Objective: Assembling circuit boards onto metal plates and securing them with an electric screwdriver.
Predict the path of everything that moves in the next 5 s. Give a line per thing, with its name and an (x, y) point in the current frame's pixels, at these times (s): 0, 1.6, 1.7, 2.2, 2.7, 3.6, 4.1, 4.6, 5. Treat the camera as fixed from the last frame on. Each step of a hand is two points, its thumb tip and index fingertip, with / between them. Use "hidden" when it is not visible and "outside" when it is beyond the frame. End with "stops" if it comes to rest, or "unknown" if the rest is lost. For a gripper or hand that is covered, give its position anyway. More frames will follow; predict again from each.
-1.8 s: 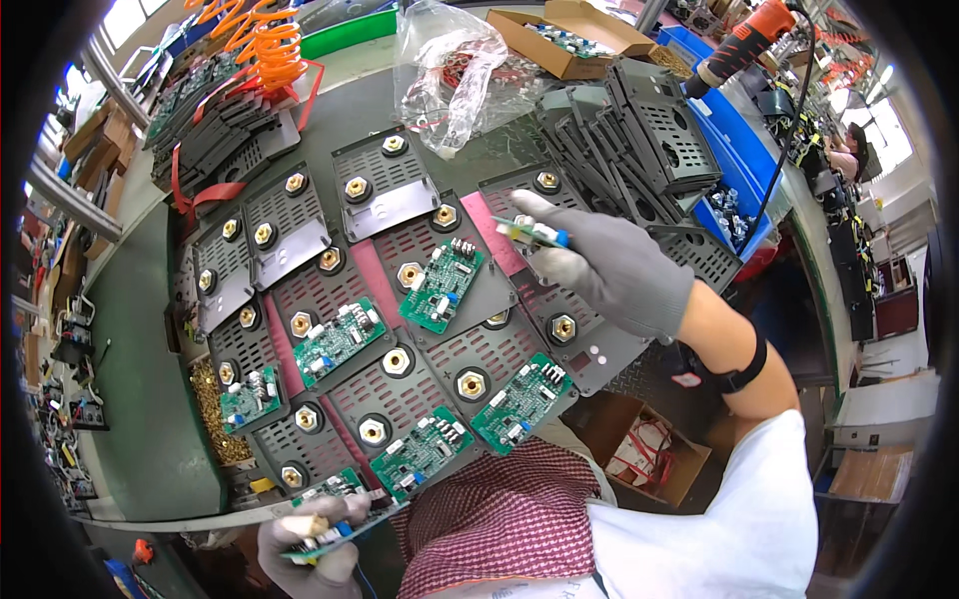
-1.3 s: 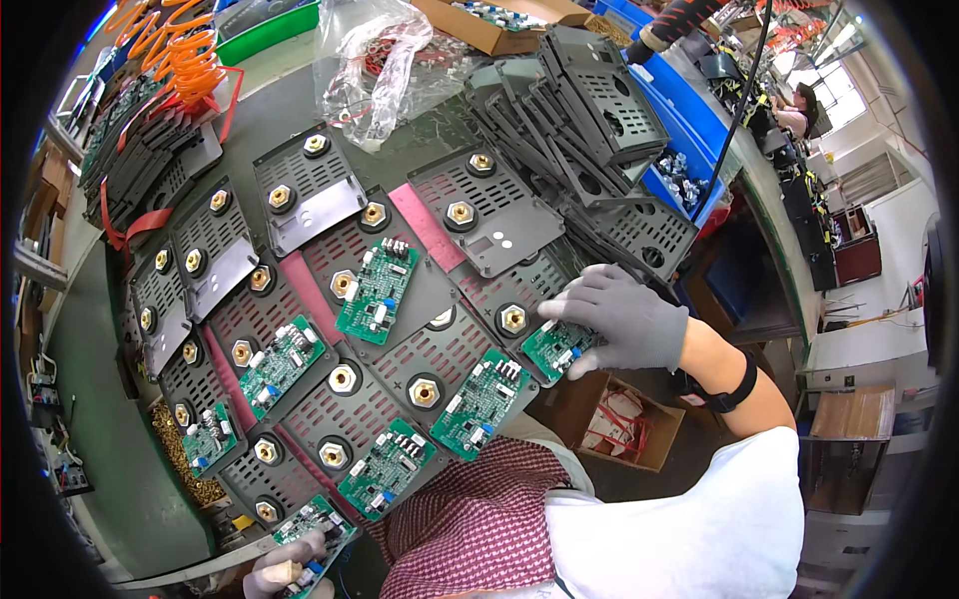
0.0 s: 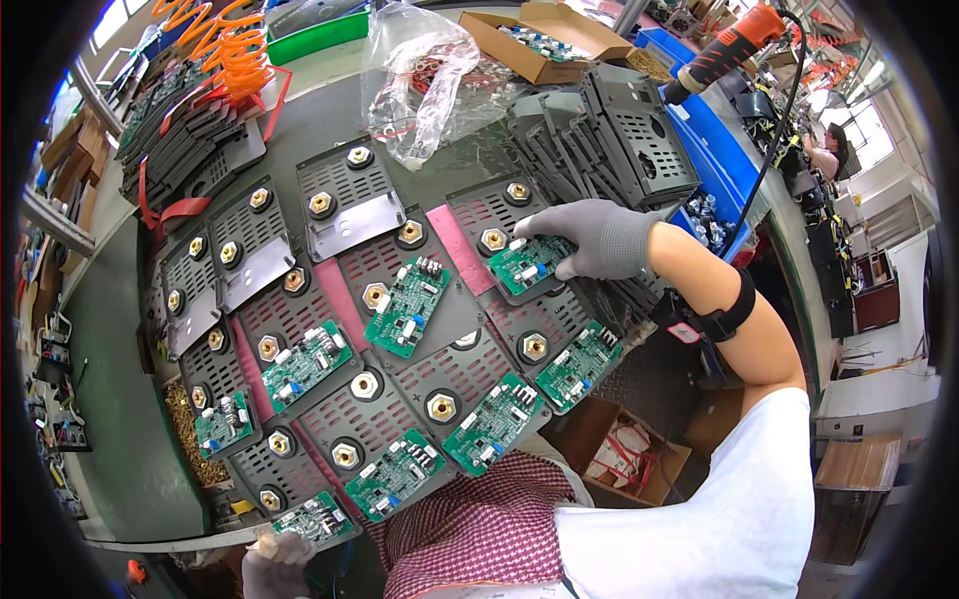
orange and black electric screwdriver: (727, 52) hidden hidden (597, 512) (533, 442) (583, 375) (455, 479) (439, 507) (381, 493)
handful of small brass screws: hidden hidden hidden hidden (182, 423) (335, 461) (331, 492) (326, 498) (310, 511)
left hand: outside/(274, 538) (202, 468)/(192, 454) (199, 439)/(187, 423) (213, 388)/(198, 396) (164, 404)/(172, 411) (339, 444)/(366, 447) (298, 440)/(366, 441) (285, 447)/(359, 466) (270, 459)/(344, 470)

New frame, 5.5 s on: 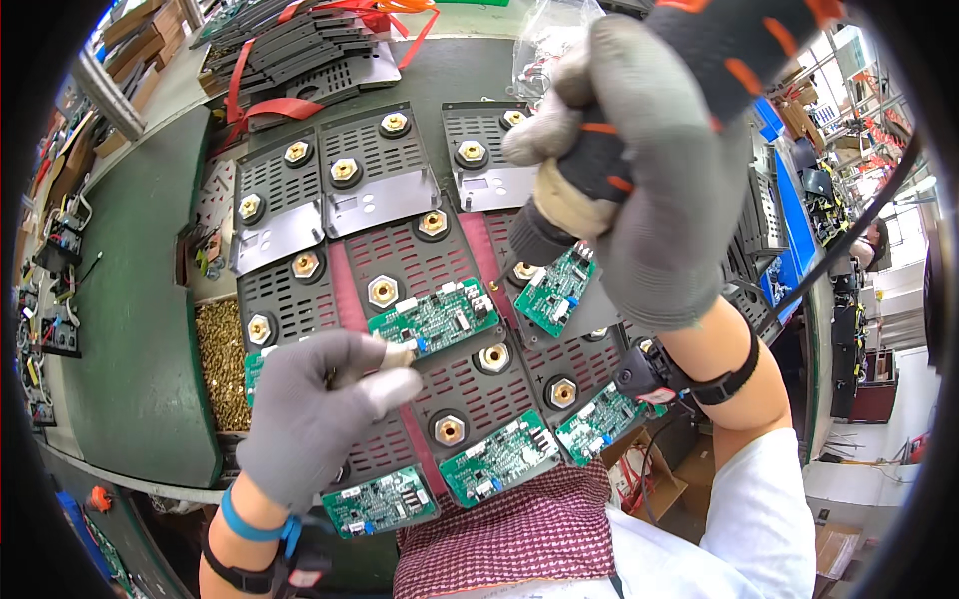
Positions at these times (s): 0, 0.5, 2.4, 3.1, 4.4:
orange and black electric screwdriver: (659, 105) (607, 123) (756, 311) (697, 411) (447, 501)
left hand: (413, 393)/(398, 370) (455, 386)/(418, 298) (377, 405)/(401, 372) (381, 423)/(405, 391) (349, 404)/(405, 430)
right hand: (700, 80)/(621, 52) (586, 91)/(528, 97) (874, 283)/(770, 314) (894, 441)/(765, 408) outside/(476, 502)

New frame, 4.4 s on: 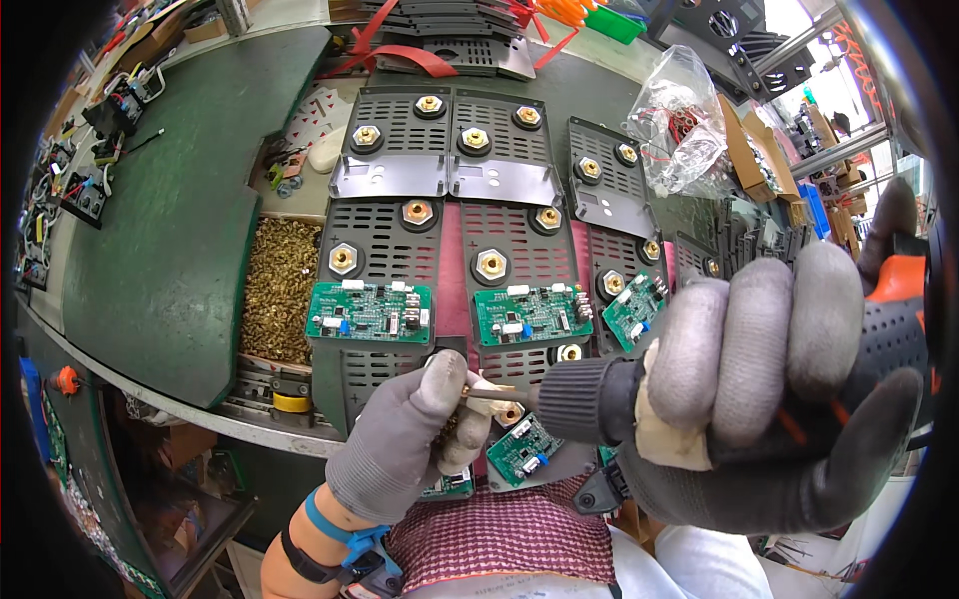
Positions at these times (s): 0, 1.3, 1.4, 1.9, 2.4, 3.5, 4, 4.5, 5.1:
orange and black electric screwdriver: (794, 359) (603, 165) (600, 164) (568, 168) (624, 153) (815, 390) (801, 384) (798, 360) (738, 247)
handful of small brass screws: (448, 428) hidden hidden hidden hidden hidden (484, 436) (512, 425) hidden
left hand: (456, 359)/(483, 400) (470, 395)/(469, 386) (471, 394)/(468, 387) (483, 396)/(482, 388) (484, 379)/(479, 373) (492, 363)/(518, 370) (501, 365)/(543, 397) (524, 333)/(567, 391) (494, 370)/(480, 292)
right hand: (895, 359)/(798, 363) (607, 103)/(570, 121) (618, 118)/(570, 128) (559, 118)/(524, 149) (621, 97)/(597, 140) (874, 409)/(842, 386) (883, 396)/(835, 369) (875, 347)/(833, 346) (739, 205)/(702, 198)

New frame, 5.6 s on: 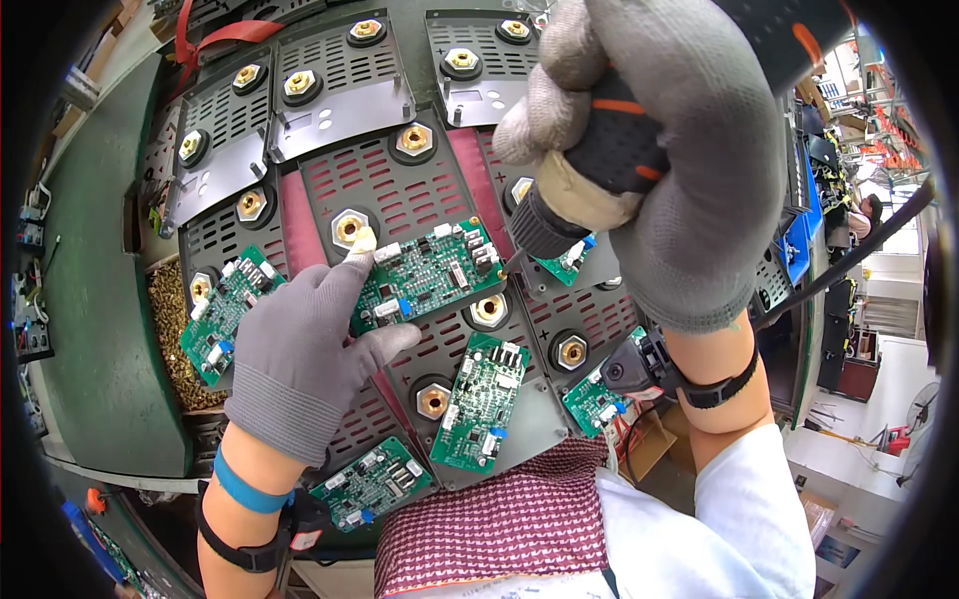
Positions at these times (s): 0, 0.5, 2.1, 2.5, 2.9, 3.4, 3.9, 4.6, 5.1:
orange and black electric screwdriver: (659, 105) (658, 105) hidden (192, 67) (315, 133) (275, 172) (239, 267) (452, 181) (348, 313)
green circuit board: (427, 276) (428, 271) (375, 300) (375, 300) (375, 300) (375, 300) (375, 300) (387, 234) (408, 222)
black slotted metal plate: (394, 217) (394, 217) (394, 217) (394, 217) (394, 217) (394, 217) (394, 217) (364, 165) (380, 156)
left hand: (408, 343)/(355, 262) (405, 334)/(353, 254) (247, 392)/(322, 425) (303, 385)/(342, 367) (327, 391)/(365, 351) (355, 375)/(380, 390) (385, 355)/(417, 357) (317, 236)/(311, 206) (342, 234)/(329, 215)
right hand: (640, 36)/(572, 44) (648, 16)/(559, 21) unknown

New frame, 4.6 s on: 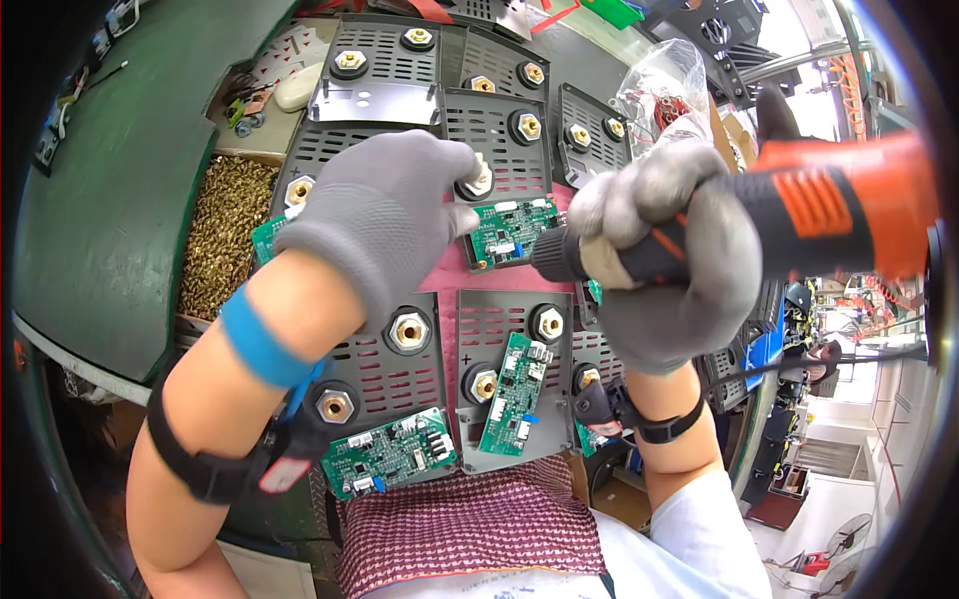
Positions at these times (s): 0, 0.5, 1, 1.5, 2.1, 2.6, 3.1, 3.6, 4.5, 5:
orange and black electric screwdriver: (742, 225) (690, 243) (667, 253) (656, 282) (850, 434) hidden hidden (893, 402) (689, 78) (579, 77)
green circuit board: (270, 240) (270, 240) (270, 240) (270, 240) (270, 240) (270, 240) (270, 240) (270, 240) (345, 228) (342, 275)
handful of small brass screws: hidden hidden hidden hidden (270, 335) (288, 392) (310, 449) hidden hidden hidden
left hand: (461, 208)/(461, 182) (450, 218)/(448, 198) (458, 206)/(450, 202) (459, 217)/(456, 207) (264, 261)/(329, 238) (260, 449)/(319, 451) (269, 380)/(341, 416) (292, 350)/(367, 373) (334, 264)/(327, 190) (324, 309)/(348, 230)
right hand: (717, 196)/(655, 200) (699, 241)/(625, 212) (670, 241)/(608, 213) (613, 265)/(582, 227) unknown

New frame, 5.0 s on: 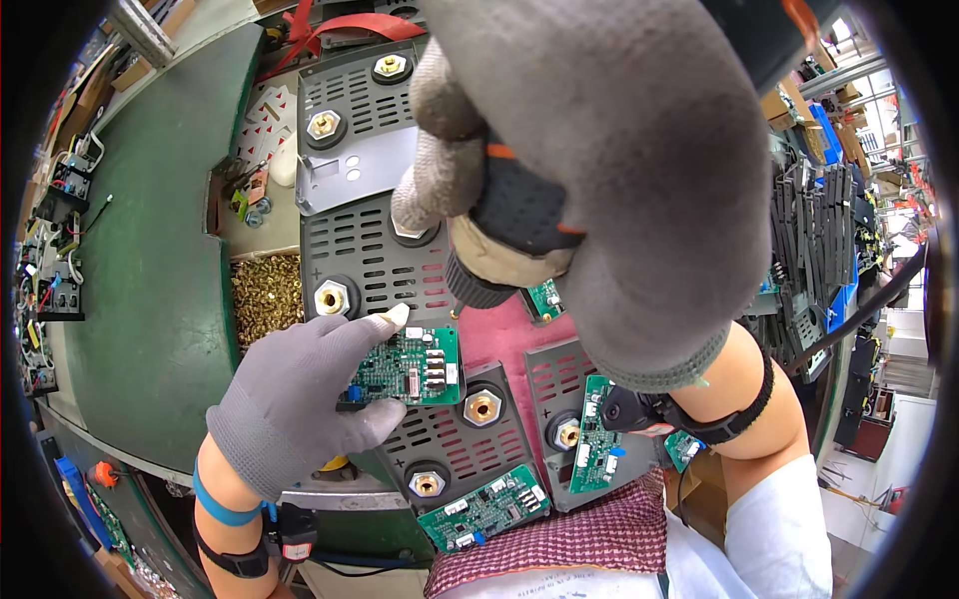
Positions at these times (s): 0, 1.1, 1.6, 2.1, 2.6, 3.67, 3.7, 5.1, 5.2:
orange and black electric screwdriver: (599, 135) (515, 189) outside hidden outside (539, 282) (540, 264) (844, 314) hidden
green circuit board: (397, 367) (399, 362) (381, 356) stops
handful of small brass screws: hidden hidden (296, 436) (344, 500) (347, 498) hidden hidden (262, 416) (300, 434)
left hand: (389, 406)/(388, 323) (388, 404)/(386, 322) (271, 406)/(301, 363) (307, 458)/(331, 446) (293, 452)/(358, 435) (336, 414)/(310, 304) (335, 411)/(312, 298) (240, 383)/(260, 342) (281, 409)/(295, 358)
right hand: (636, 63)/(530, 41) (489, 106)/(402, 53) unknown

